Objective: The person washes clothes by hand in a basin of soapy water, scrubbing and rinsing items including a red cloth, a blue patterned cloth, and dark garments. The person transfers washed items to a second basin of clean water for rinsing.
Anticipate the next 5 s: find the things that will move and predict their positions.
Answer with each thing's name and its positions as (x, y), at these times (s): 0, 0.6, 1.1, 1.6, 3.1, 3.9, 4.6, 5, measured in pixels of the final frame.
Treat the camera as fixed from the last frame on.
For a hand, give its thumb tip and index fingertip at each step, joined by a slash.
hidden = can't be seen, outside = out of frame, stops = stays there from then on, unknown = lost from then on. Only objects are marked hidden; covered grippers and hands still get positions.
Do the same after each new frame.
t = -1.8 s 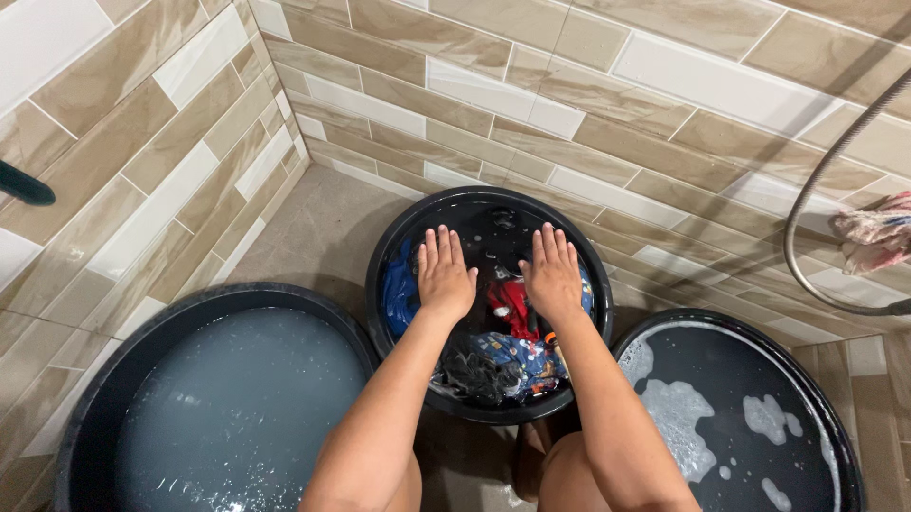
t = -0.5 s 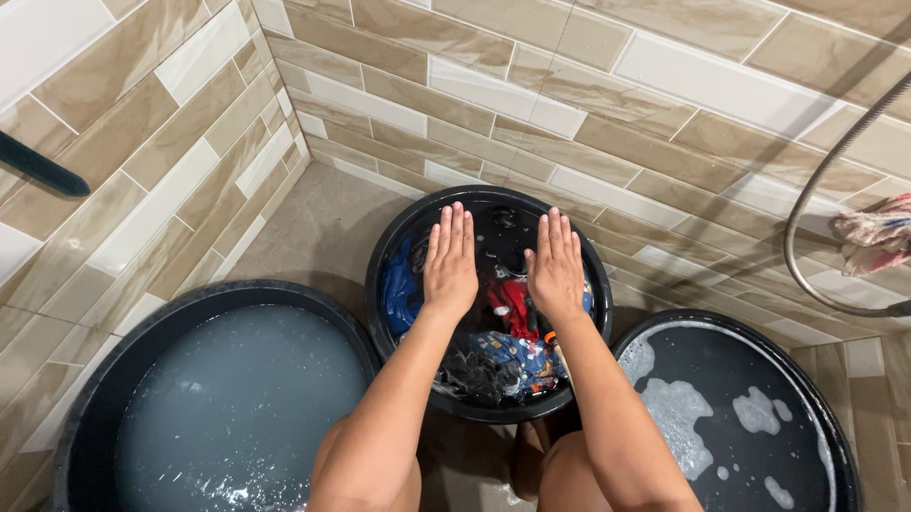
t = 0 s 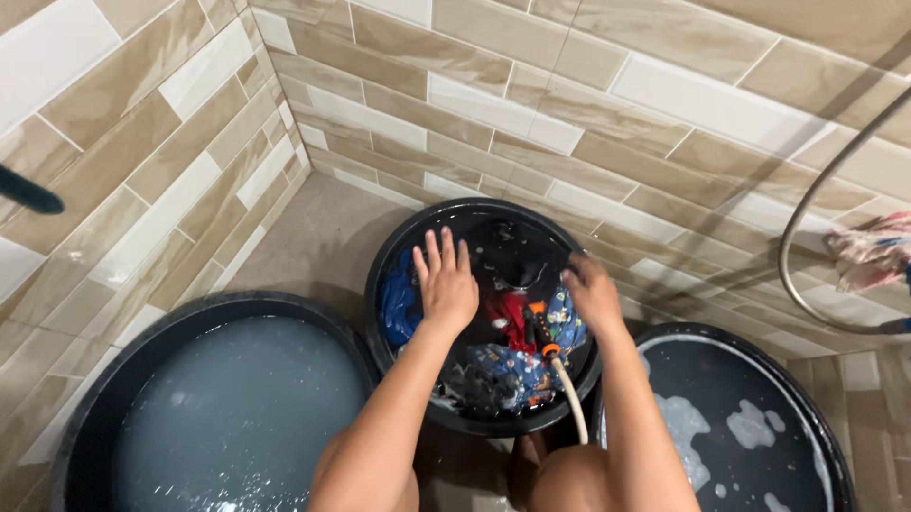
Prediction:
black and orange hose nozzle: (541, 327) (530, 326) (542, 321) (584, 333) (548, 333) stops
red cloth: (510, 317) (510, 317) (510, 317) (510, 317) (495, 328) (487, 330) (461, 340) (457, 330)
left hand: (470, 278)/(460, 240) (481, 316)/(479, 305) (523, 302)/(529, 292) (571, 328)/(576, 324) (468, 349)/(463, 350) (484, 322)/(494, 324) (451, 363)/(447, 324) (449, 330)/(453, 324)
right hand: (567, 278)/(573, 261) (506, 336)/(519, 342) (535, 352)/(552, 328) (563, 347)/(582, 335) (482, 347)/(486, 339) (484, 306)/(494, 315) (456, 363)/(469, 340) (460, 317)/(466, 320)

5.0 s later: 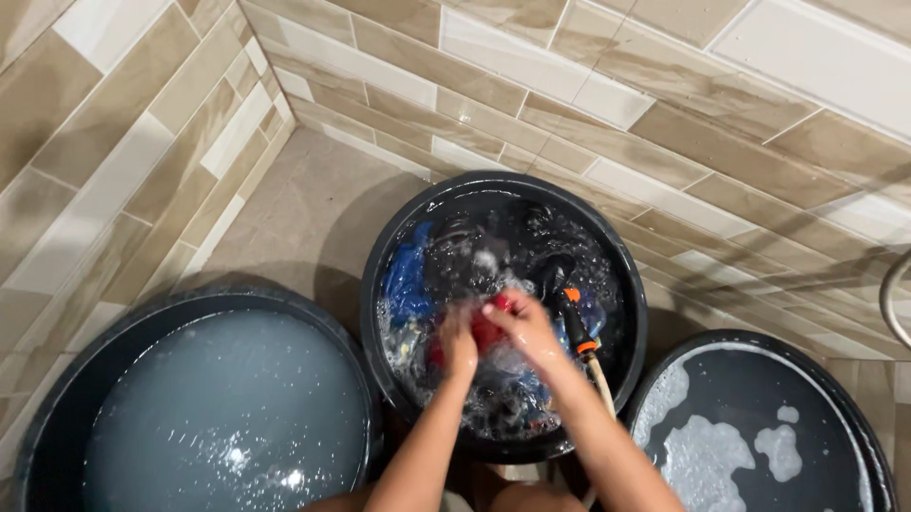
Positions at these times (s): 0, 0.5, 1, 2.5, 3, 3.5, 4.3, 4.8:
red cloth: (484, 326) (510, 329) (487, 312) (479, 320) (472, 332) (494, 303) (481, 336) (479, 321)
left hand: (469, 316)/(473, 307) (456, 291)/(465, 294) (451, 334)/(443, 325) (473, 331)/(462, 312) (442, 317)/(425, 272) (451, 285)/(446, 270) (494, 280)/(486, 289) (475, 266)/(459, 241)
right hand: (488, 311)/(494, 314) (551, 274)/(561, 285) (452, 352)/(468, 332) (490, 317)/(497, 295) (505, 324)/(498, 312) (567, 286)/(570, 262) (502, 339)/(500, 324) (518, 308)/(513, 285)

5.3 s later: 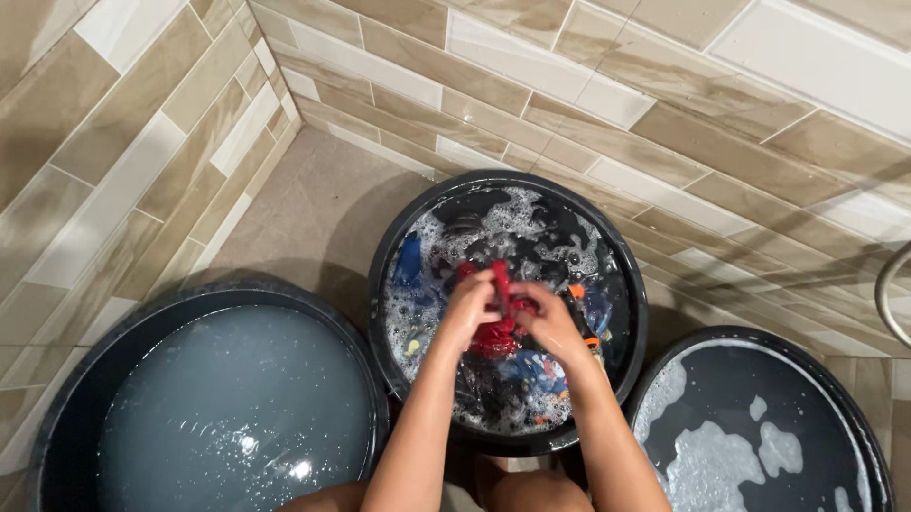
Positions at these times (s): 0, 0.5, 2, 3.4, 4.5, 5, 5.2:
red cloth: (497, 310) (518, 290) (487, 293) (491, 281) (568, 299) (472, 311) (469, 314)
left hand: (489, 286)/(501, 271) (531, 304)/(516, 260) (470, 306)/(460, 289) (438, 276)/(424, 255) (461, 307)/(448, 294) (473, 325)/(465, 298) (481, 331)/(479, 307)
right hand: (515, 317)/(506, 293) (539, 282)/(548, 263) (523, 292)/(515, 269) (547, 231)/(554, 234) (664, 260)/(675, 255) (490, 322)/(491, 308) (481, 324)/(489, 313)

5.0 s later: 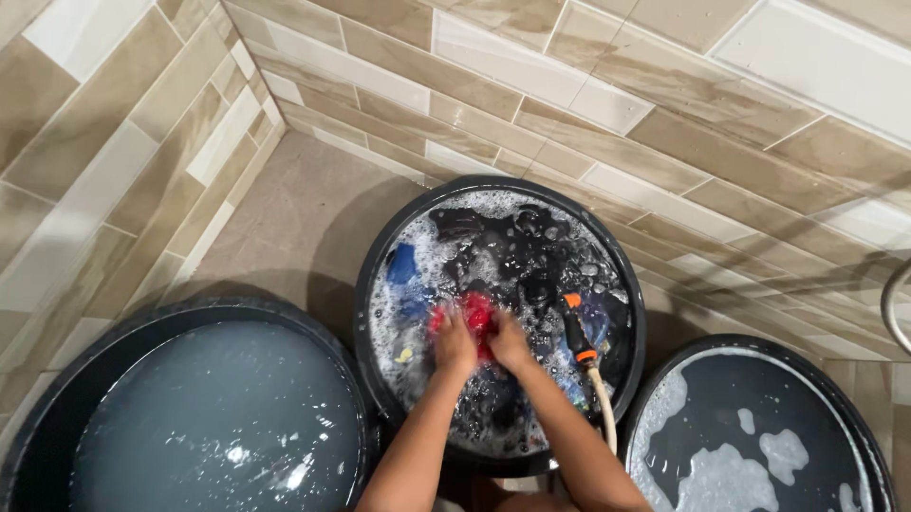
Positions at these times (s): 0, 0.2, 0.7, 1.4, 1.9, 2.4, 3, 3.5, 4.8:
red cloth: (471, 321) (468, 323) (577, 372) (471, 308) (509, 321) (533, 342) (522, 337) (526, 336) (252, 380)
left hand: (472, 336)/(464, 308) (481, 342)/(478, 317) (539, 285)/(544, 255) (480, 354)/(474, 320) (527, 331)/(511, 289) (514, 332)/(535, 296) (497, 287)/(508, 284) (499, 273)/(508, 285) (331, 315)/(330, 306)
right hand: (490, 333)/(490, 317) (480, 335)/(489, 323) (617, 339)/(636, 289) (496, 341)/(491, 327) (526, 313)/(528, 304) (572, 330)/(564, 317) (549, 310)/(525, 301) (559, 313)/(565, 312) (471, 347)/(477, 350)

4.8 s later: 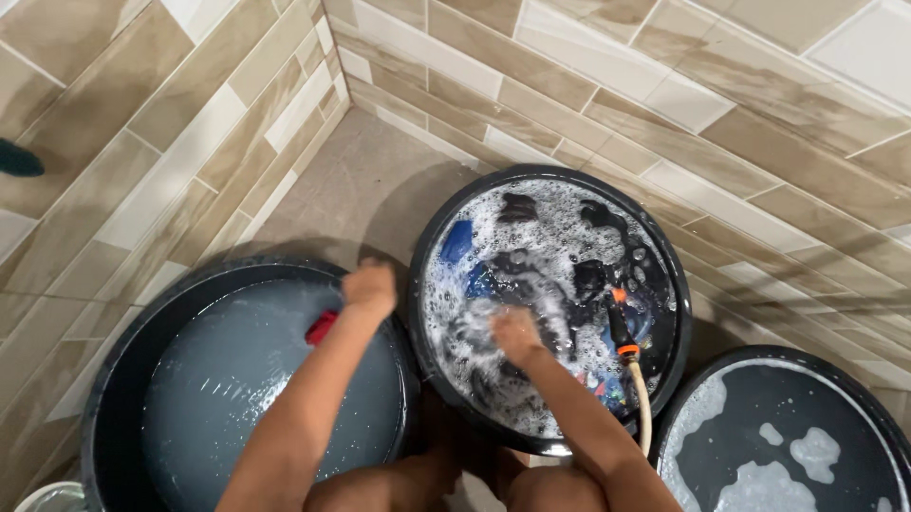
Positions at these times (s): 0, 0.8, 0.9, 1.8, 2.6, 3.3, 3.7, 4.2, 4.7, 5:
dark gray patterned garment: hidden (539, 277) (524, 296) (508, 336) (521, 317) (521, 330) (636, 327) (573, 320) (555, 333) (583, 325)
left hand: (385, 285)/(383, 277) (503, 260)/(544, 271) (513, 265)/(538, 280) (496, 336)/(482, 340) (501, 299)/(482, 290) (521, 354)/(511, 298) (533, 314)/(540, 288) (555, 304)/(574, 284) (569, 304)/(579, 278) (565, 283)/(567, 273)
right hand: (510, 333)/(514, 337) (522, 300)/(546, 287) (492, 337)/(522, 343) (527, 329)/(536, 307) (559, 274)/(568, 283) (520, 308)/(519, 307) (751, 338)/(735, 336) (599, 298)/(582, 281) (600, 328)/(557, 318) (613, 295)/(614, 295)

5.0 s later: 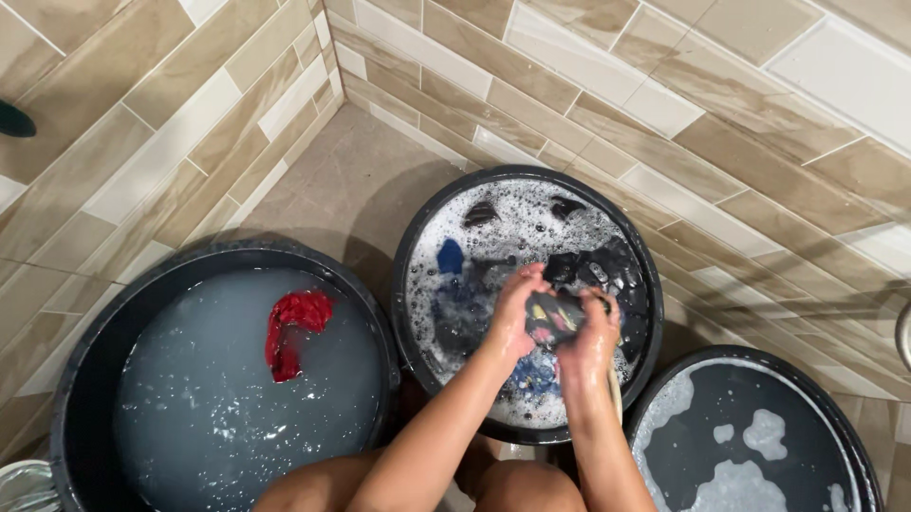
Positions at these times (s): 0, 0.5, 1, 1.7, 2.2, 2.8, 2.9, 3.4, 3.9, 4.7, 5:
dark gray patterned garment: (555, 317) (528, 348) (394, 318) (296, 353) stops
royal blue garment: (450, 257) (450, 257) (450, 257) (449, 273) (511, 313) (520, 291) (518, 292) (514, 291) (525, 302) (518, 311) (502, 312)
left hand: (542, 280)/(545, 271) (556, 330)/(571, 337) (404, 257)/(410, 247) (394, 284)/(398, 264) (493, 319)/(516, 285) (521, 257)/(538, 265) (520, 268)/(533, 279) (492, 278)/(475, 262) (468, 298)/(468, 286) (448, 296)/(464, 289) (475, 329)/(480, 294)
right hand: (587, 292)/(588, 293) (486, 390)/(482, 371) (434, 328)/(434, 318) (466, 308)/(451, 295) (527, 314)/(520, 302) (487, 314)/(503, 306) (499, 306)/(515, 295) (552, 287)/(564, 268) (498, 341)/(504, 329) (589, 325)/(569, 309) (517, 313)/(533, 299)

